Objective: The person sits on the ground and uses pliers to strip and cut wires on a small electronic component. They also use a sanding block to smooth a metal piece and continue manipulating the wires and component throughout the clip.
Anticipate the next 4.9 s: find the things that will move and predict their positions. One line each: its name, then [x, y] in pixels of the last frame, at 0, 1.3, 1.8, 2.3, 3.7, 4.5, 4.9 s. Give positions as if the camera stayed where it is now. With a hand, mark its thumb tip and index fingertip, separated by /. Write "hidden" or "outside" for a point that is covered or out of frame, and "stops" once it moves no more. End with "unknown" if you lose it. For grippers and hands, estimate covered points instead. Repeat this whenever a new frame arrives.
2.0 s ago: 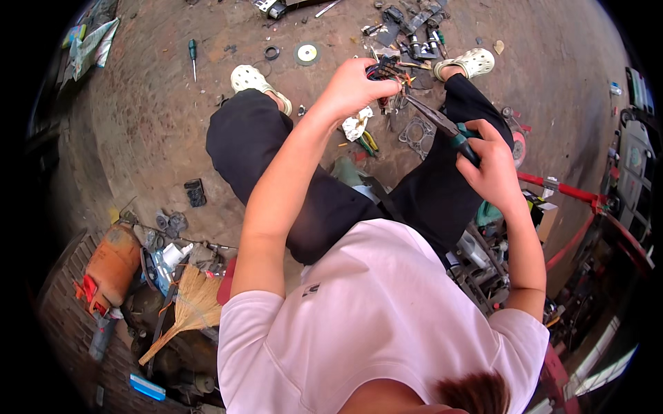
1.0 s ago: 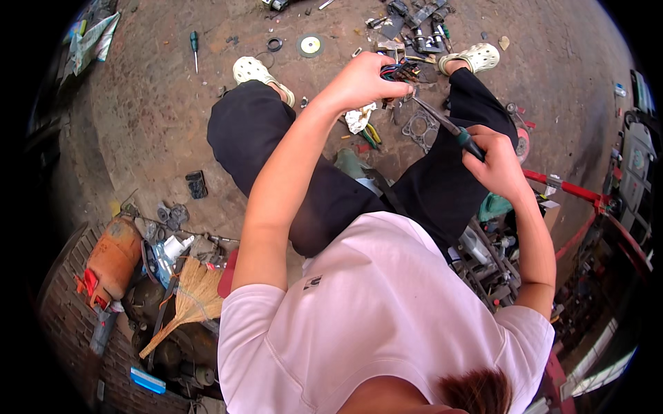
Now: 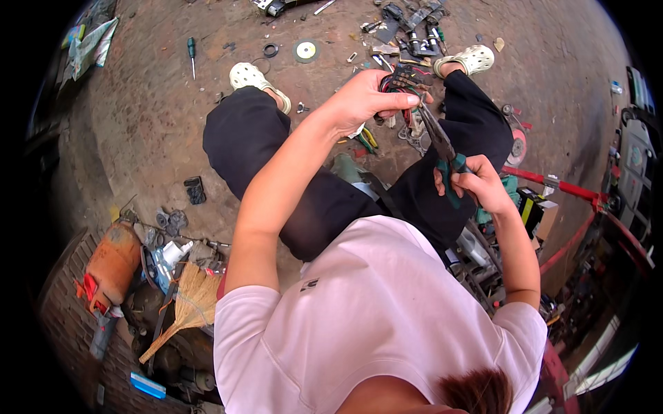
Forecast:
green-handled needle-nose pliers: [445, 152] [449, 134] [442, 124] [434, 120] [441, 184] [435, 130] [433, 131]
black electrical component with coloured wires: [402, 84] [393, 77] [384, 72] [377, 72] [394, 119] [379, 82] [380, 87]
left hand: [418, 102]/[425, 97] [411, 81]/[405, 88] [406, 74]/[409, 80] [402, 72]/[405, 78] [409, 138]/[415, 138] [397, 88]/[399, 96] [401, 95]/[399, 105]
right hand: [456, 180]/[443, 182] [451, 156]/[455, 155] [441, 145]/[447, 140] [434, 143]/[441, 138] [455, 211]/[448, 223] [436, 148]/[443, 142] [434, 149]/[442, 139]

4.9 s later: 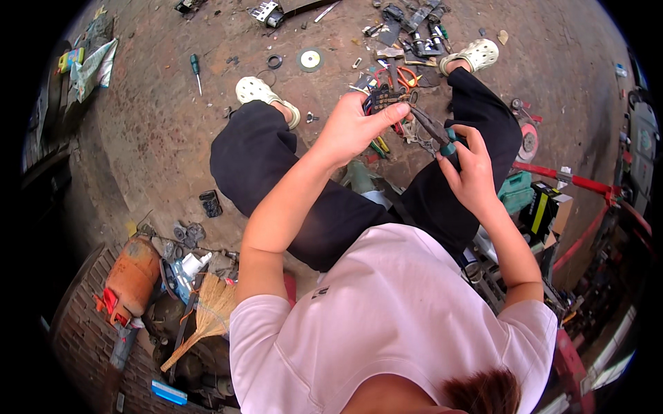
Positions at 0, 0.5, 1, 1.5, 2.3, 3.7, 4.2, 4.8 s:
green-handled needle-nose pliers: [441, 140] [441, 127] [438, 132] [443, 142] [448, 138] [451, 173] [445, 168] [439, 165]
left hand: [406, 108]/[405, 117] [410, 111]/[404, 116] [410, 111]/[405, 110] [412, 121]/[408, 121] [409, 111]/[402, 121] [412, 106]/[411, 112] [406, 101]/[406, 106] [416, 112]/[410, 96]
right hand: [443, 158]/[451, 147] [446, 147]/[454, 130] [439, 153]/[450, 137] [441, 164]/[446, 151] [454, 158]/[463, 142] [476, 182]/[474, 214] [466, 182]/[462, 212] [450, 183]/[453, 207]

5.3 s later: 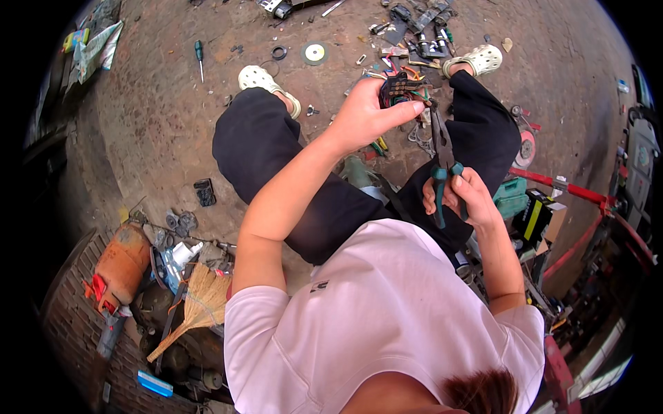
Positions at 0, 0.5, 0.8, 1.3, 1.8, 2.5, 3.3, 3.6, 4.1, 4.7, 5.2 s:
green-handled needle-nose pliers: [445, 157] [439, 144] [449, 135] [433, 118] [470, 124] [447, 141] [430, 133] [431, 134] [436, 133] [432, 137] [431, 132]
black electrical component with coloured wires: [398, 90] [390, 86] [387, 83] [396, 87] [401, 110] [410, 96] [397, 85] [399, 85] [399, 83] [395, 82] [393, 79]
left hand: [421, 106]/[420, 93] [409, 87]/[400, 82] [407, 87]/[399, 83] [414, 84]/[410, 101] [408, 114]/[418, 93] [417, 106]/[415, 72] [379, 64]/[420, 80] [380, 62]/[422, 81] [415, 103]/[405, 74] [411, 99]/[396, 78] [407, 93]/[392, 77]
right hand: [456, 177]/[451, 201] [435, 170]/[429, 169] [437, 158]/[443, 156] [435, 131]/[433, 149] [463, 142]/[452, 140] [440, 166]/[437, 174] [426, 157]/[421, 154] [427, 157]/[419, 154] [433, 153]/[425, 157] [427, 158]/[427, 164] [424, 153]/[425, 163]

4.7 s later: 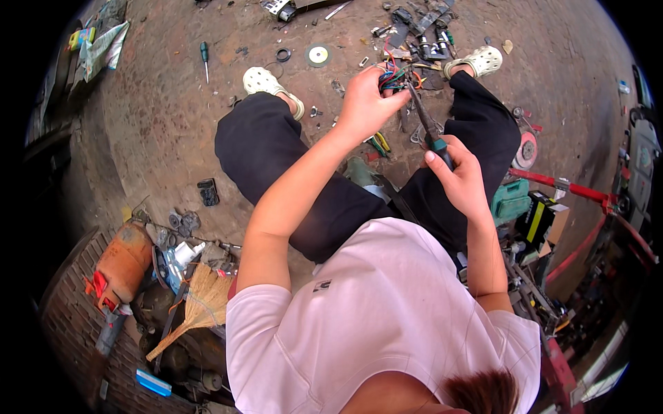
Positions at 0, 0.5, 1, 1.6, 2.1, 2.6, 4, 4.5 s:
green-handled needle-nose pliers: [432, 132] [431, 128] [444, 123] [447, 90] [439, 88] [466, 88] [448, 77] [449, 74]
black electrical component with coloured wires: [395, 80] [393, 77] [399, 81] [407, 87] [399, 87] [401, 87] [401, 91] [405, 92]
left hand: [411, 96]/[396, 76] [407, 90]/[392, 74] [408, 93]/[404, 72] [416, 95]/[420, 80] [413, 91]/[414, 82] [414, 93]/[409, 85] [410, 95]/[405, 91] [414, 100]/[413, 109]
right hand: [428, 153]/[427, 160] [425, 149]/[426, 159] [433, 143]/[435, 145] [426, 102]/[425, 103] [421, 100]/[418, 103] [438, 102]/[439, 98] [421, 99]/[427, 92] [431, 94]/[428, 92]

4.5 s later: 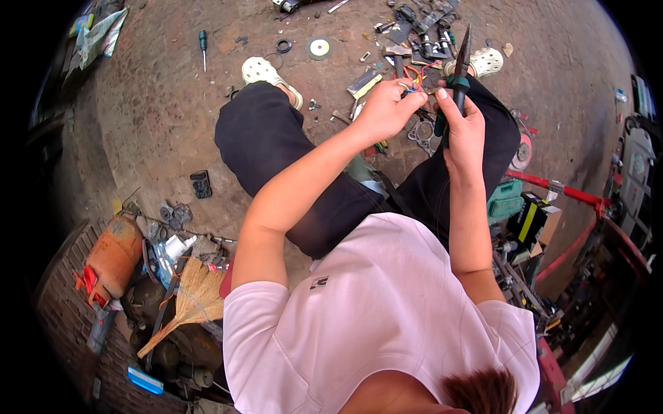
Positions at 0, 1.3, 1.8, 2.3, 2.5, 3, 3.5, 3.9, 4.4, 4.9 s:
green-handled needle-nose pliers: [459, 75] [449, 76] [451, 78] [473, 83] [450, 83] [466, 76] [453, 83] [453, 88] [453, 105] [451, 113]
black electrical component with coloured wires: [414, 89] [419, 99] [418, 98] [416, 91] [417, 90] [422, 97] [425, 93] [383, 65] [396, 72] [401, 74]
left hand: [422, 97]/[420, 106] [426, 109]/[423, 107] [426, 104]/[423, 99] [425, 96]/[425, 111] [425, 98]/[427, 111] [433, 108]/[430, 101] [425, 110]/[428, 98] [393, 66]/[398, 73] [413, 75]/[413, 75] [419, 83]/[411, 78]
right hand: [441, 92]/[437, 90] [442, 93]/[433, 93] [440, 98]/[432, 96] [442, 105]/[456, 95] [436, 107]/[449, 94] [448, 102]/[455, 89] [447, 98]/[440, 104] [445, 108]/[437, 103] [455, 126]/[460, 115] [451, 133]/[459, 124]

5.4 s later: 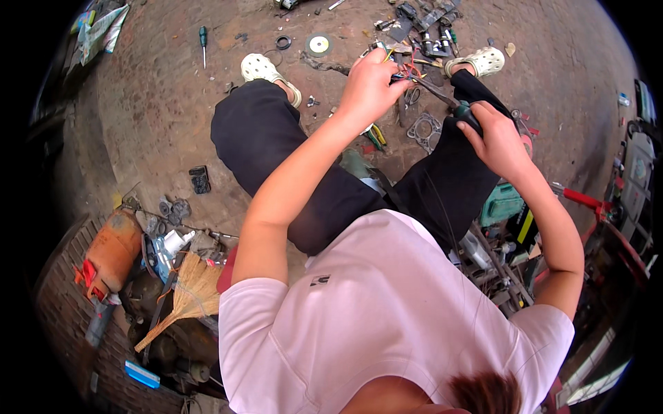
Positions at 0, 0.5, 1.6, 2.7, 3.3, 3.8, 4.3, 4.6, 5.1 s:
green-handled needle-nose pliers: [455, 107] [454, 134] [451, 143] [456, 113] [440, 101] [447, 98] [442, 104] [437, 98] [438, 96]
black electrical component with coloured wires: [396, 75] [409, 82] [399, 68] [426, 71] [413, 70] stops
left hand: [405, 87]/[400, 71] [400, 94]/[415, 84] [390, 67]/[410, 57] [436, 65]/[432, 80] [432, 77]/[416, 74] [425, 73]/[426, 71] [418, 55]/[424, 63] [417, 64]/[428, 69] [415, 65]/[428, 67]
right hand: [463, 127]/[473, 120] [470, 139]/[459, 155] [451, 157]/[457, 175] [450, 132]/[442, 141] [429, 122]/[432, 131] [442, 121]/[449, 114] [428, 124]/[431, 115] [429, 115]/[441, 103] [433, 119]/[449, 109]

